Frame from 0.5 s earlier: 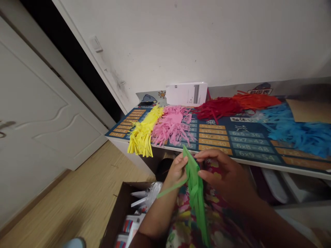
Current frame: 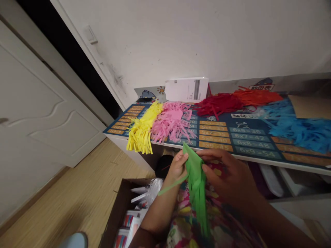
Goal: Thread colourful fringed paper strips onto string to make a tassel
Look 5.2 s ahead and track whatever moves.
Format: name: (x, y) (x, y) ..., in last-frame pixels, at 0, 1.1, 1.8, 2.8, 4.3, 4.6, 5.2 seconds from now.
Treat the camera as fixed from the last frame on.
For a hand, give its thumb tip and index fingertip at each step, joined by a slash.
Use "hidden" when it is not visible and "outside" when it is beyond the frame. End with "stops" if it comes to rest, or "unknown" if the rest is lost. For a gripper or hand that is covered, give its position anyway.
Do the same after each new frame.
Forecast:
stack of green fringed paper: (195, 178) (205, 183) (202, 158) (185, 174) (167, 201) (170, 201) (172, 199)
left hand: (189, 155)/(190, 153) (205, 172)/(207, 156) (192, 164)/(198, 152) (176, 181)/(174, 185) (153, 180)/(169, 173) (152, 178)/(170, 183) (149, 174)/(169, 171)
right hand: (204, 165)/(200, 155) (209, 163)/(210, 167) (212, 165)/(208, 153) (185, 185)/(180, 185) (183, 198)/(181, 196) (189, 182)/(187, 176) (201, 173)/(203, 177)

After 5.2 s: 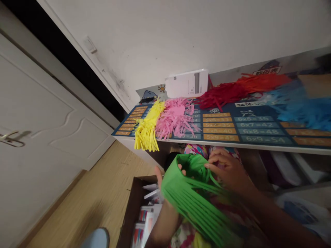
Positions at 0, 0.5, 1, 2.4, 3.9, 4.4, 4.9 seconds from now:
stack of green fringed paper: (181, 189) (166, 182) (166, 188) (170, 185) (137, 180) (129, 190) (101, 170)
single green fringed paper sheet: (198, 165) (197, 157) (199, 172) (224, 125) stops
left hand: (157, 169)/(175, 164) (135, 175)/(154, 162) (142, 178)/(167, 174) (138, 175)/(169, 162) (154, 170)/(152, 167) (128, 201)/(141, 181) (112, 181)/(118, 173)
right hand: (206, 163)/(209, 167) (225, 149)/(225, 154) (197, 163)/(199, 168) (213, 139)/(211, 137) unknown

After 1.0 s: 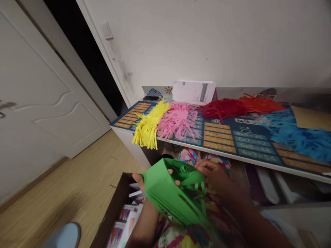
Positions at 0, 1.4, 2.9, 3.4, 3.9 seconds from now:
stack of green fringed paper: (163, 187) (167, 185) (131, 175) (122, 184) (96, 159)
single green fringed paper sheet: (192, 178) (222, 137) stops
left hand: (140, 173)/(168, 172) (137, 170)/(172, 161) (152, 168)/(148, 164) (122, 195)/(136, 177) (106, 172)/(111, 165)
right hand: (197, 167)/(197, 172) (216, 146)/(214, 145) unknown

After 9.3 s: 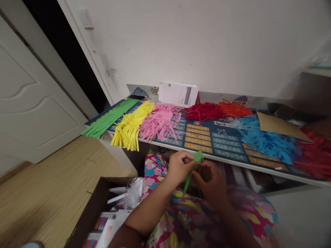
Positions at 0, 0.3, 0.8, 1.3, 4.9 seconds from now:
left hand: (200, 160)/(195, 162) (200, 161)/(197, 157) (192, 158)/(195, 157) (184, 154)/(185, 155) unknown
right hand: (195, 169)/(199, 165) (198, 165)/(199, 162) (203, 162)/(204, 158) (207, 152)/(203, 153) unknown

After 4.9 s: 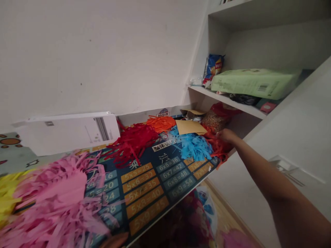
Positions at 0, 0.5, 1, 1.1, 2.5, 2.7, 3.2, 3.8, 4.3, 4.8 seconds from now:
orange fringed paper sheet: hidden (216, 136) (216, 125) (210, 134) (134, 209) (163, 189) (163, 193) (163, 187) stops

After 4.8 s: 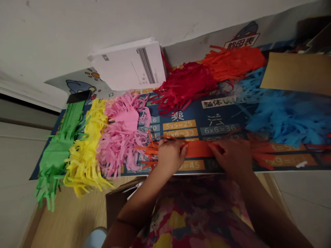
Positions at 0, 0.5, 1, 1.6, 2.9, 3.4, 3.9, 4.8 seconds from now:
orange fringed paper sheet: (198, 149) (198, 149) (208, 149) (201, 145) (199, 151) (195, 151) (192, 151) (193, 149)
left hand: (186, 145)/(185, 146) (186, 144)/(183, 145) (192, 154)/(191, 151) (186, 152)/(190, 147) (190, 159)/(193, 153) (183, 148)/(181, 145) (184, 146)/(183, 142) (184, 143)/(186, 141)
right hand: (211, 143)/(212, 145) (211, 143)/(213, 147) (231, 148)/(231, 136) (213, 149)/(209, 148) (209, 156)/(206, 153) (206, 163)/(206, 155) (199, 172)/(197, 158) (199, 172)/(197, 159)

